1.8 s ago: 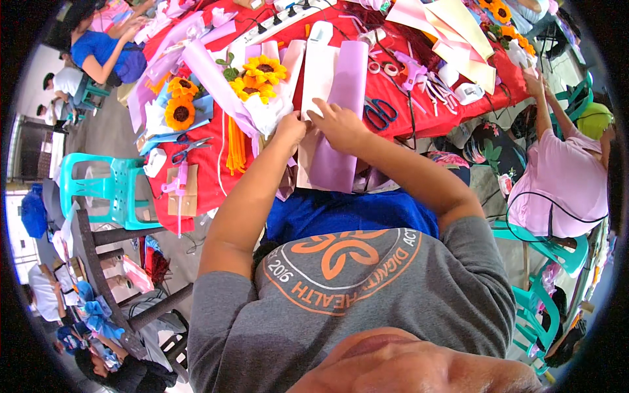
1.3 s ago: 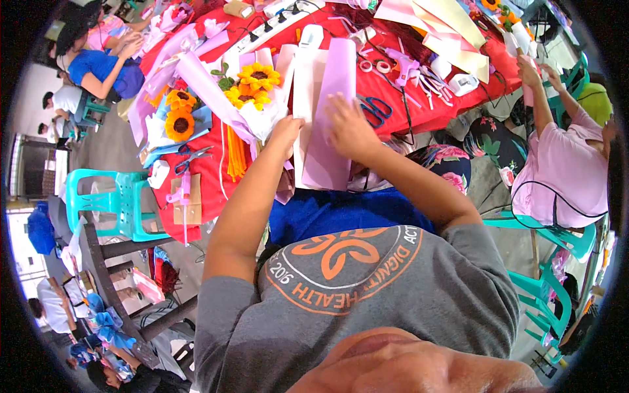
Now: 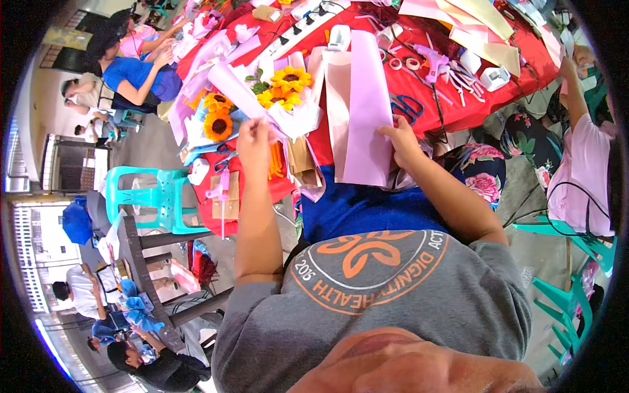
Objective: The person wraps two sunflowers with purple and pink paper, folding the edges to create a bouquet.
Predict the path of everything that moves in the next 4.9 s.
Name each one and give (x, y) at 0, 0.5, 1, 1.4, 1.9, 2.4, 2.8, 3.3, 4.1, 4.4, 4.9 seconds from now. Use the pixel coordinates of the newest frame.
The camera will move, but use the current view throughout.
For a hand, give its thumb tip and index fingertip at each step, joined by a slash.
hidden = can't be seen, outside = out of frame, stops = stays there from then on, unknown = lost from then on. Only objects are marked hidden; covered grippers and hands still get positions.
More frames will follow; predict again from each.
sunflower bouquet in pink and purple wrap with white bow: (283, 108) (284, 107) (256, 102) (254, 90) (306, 89) (310, 95) (306, 94) (301, 88) (308, 98) (303, 91) (287, 86)
folded purple and pink wrapping paper: (361, 110) (357, 109) (356, 93) (350, 108) (358, 112) (360, 111) (358, 105) (359, 100) (358, 112) (360, 106) (380, 74)
left hand: (264, 121)/(263, 122) (292, 134)/(291, 137) (276, 143)/(278, 136) (265, 126)/(278, 121) (320, 117)/(328, 118) (322, 120)/(333, 125) (317, 122)/(330, 124) (313, 118)/(330, 118) (313, 126)/(331, 127) (315, 129)/(322, 124) (317, 138)/(309, 121)
right hand: (381, 127)/(386, 118) (374, 112)/(375, 109) (380, 99)/(378, 84) (371, 115)/(375, 101) (371, 117)/(376, 104) (372, 114)/(373, 110) (373, 117)/(371, 112) (374, 113)/(373, 108) (363, 96)/(362, 90) (369, 94)/(370, 89) (382, 84)/(382, 62)

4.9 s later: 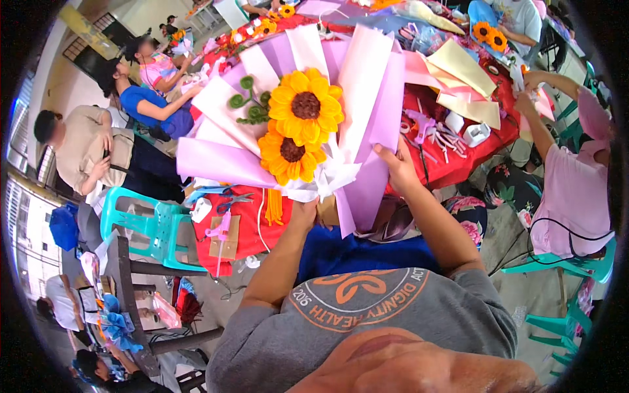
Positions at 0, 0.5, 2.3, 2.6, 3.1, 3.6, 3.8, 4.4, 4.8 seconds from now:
sunflower bouquet in pink and purple wrap with white bow: (296, 142) (283, 141) (292, 142) (291, 141) (284, 140) (281, 142) (281, 146) (315, 157) (318, 160)
folded purple and pink wrapping paper: (376, 138) (371, 136) (386, 128) (383, 128) (382, 127) (375, 128) (384, 137) (369, 175) (368, 176)
left hand: (318, 192)/(312, 176) (313, 190)/(313, 174) (321, 192)/(317, 170) (320, 190)/(316, 170) (316, 191)/(313, 172) (318, 192)/(315, 171) (316, 194)/(313, 172) (322, 187)/(330, 188) (322, 191)/(329, 191)
right hand: (377, 146)/(378, 127) (377, 151)/(377, 131) (377, 176)/(379, 153) (375, 178)/(375, 162) (376, 175)/(373, 161) (382, 156)/(379, 141) (389, 141)/(385, 126) (386, 150)/(386, 138) (380, 148)/(380, 137)

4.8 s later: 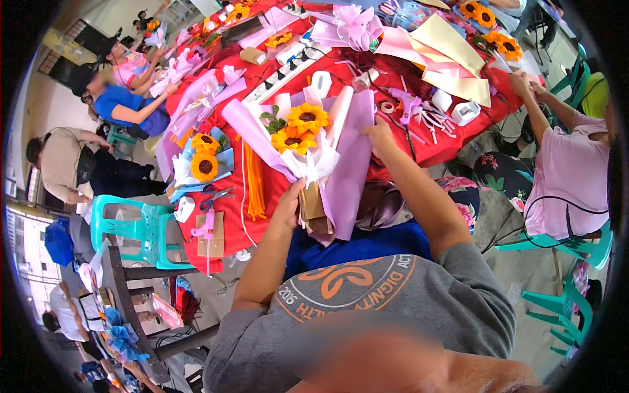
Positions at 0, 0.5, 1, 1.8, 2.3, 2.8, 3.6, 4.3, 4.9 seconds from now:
folded purple and pink wrapping paper: (352, 159) (349, 155) (349, 154) (346, 156) (348, 160) (348, 157) (350, 151) (348, 147) (347, 156)
left hand: (304, 180)/(312, 178) (305, 178)/(315, 177) (296, 172)/(312, 173) (295, 175)/(313, 177) (300, 175)/(319, 177) (302, 177)/(320, 176) (311, 181)/(320, 177) (311, 181)/(323, 177) (309, 179)/(326, 177)
right hand: (363, 129)/(362, 117) (357, 160)/(356, 151) (355, 168)/(354, 161) (353, 166)/(349, 157) (352, 166)/(349, 157) (355, 163)/(350, 157) (354, 159)/(349, 152) stops

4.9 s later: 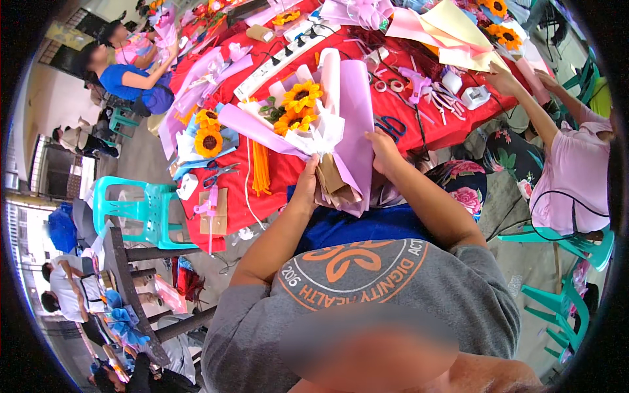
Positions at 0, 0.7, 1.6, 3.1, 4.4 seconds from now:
sunflower bouquet in pink and purple wrap with white bow: (300, 126) (301, 126) (274, 110) (285, 111) (277, 112)
folded purple and pink wrapping paper: (355, 133) (353, 132) (359, 94) (376, 104) (368, 107)
left hand: (316, 154)/(332, 153) (320, 153)/(329, 153) (311, 160)/(305, 143) (316, 168)/(306, 138) (309, 167)/(303, 142)
right hand: (365, 134)/(360, 127) (364, 132)/(358, 126) (367, 100)/(363, 83) (383, 107)/(386, 91) (386, 90)/(385, 88)

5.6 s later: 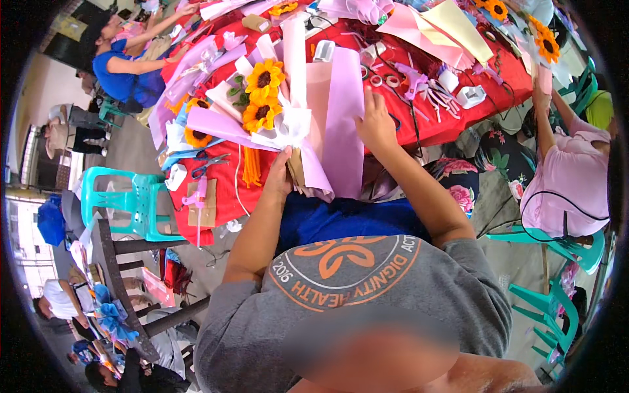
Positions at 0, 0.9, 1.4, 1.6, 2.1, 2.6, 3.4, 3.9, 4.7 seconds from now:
sunflower bouquet in pink and purple wrap with white bow: (267, 118) (282, 110) (287, 107) (269, 108) (272, 115) stops
folded purple and pink wrapping paper: (337, 124) (348, 128) (350, 128) (346, 129) (352, 128) (349, 129) (356, 133) stops
left hand: (288, 148)/(299, 144) (302, 146)/(300, 136) (296, 144)/(298, 137) (287, 139)/(284, 132) (286, 137)/(270, 151) (336, 126)/(338, 126) (344, 129)/(341, 131) (344, 130)/(346, 134) (345, 124)/(337, 107)
right hand: (362, 113)/(370, 97) (326, 143)/(328, 143) (328, 139)/(327, 138) (331, 138)/(331, 136) (346, 141)/(346, 138) (343, 140)/(344, 138) (354, 144)/(355, 139) (348, 148)/(351, 143) (373, 138)/(371, 137)

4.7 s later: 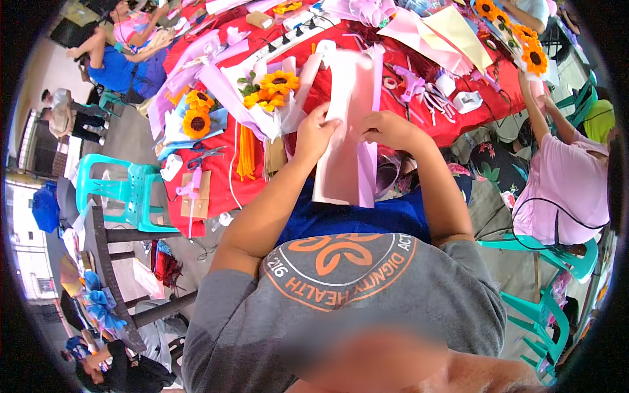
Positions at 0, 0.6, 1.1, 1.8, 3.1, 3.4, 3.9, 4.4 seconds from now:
left hand: (340, 122)/(334, 106) (317, 129)/(310, 121) (322, 132)/(315, 126) (319, 133)/(319, 128) (324, 136)/(320, 130) (323, 135)/(320, 129) (322, 136)/(320, 130) (328, 126)/(334, 124)
right hand: (367, 138)/(365, 137) (341, 133)/(340, 134) (347, 135)/(345, 137) (340, 133)/(340, 130) (332, 147)/(332, 125) (327, 145)/(335, 117) (327, 156)/(328, 131) (368, 123)/(362, 127)

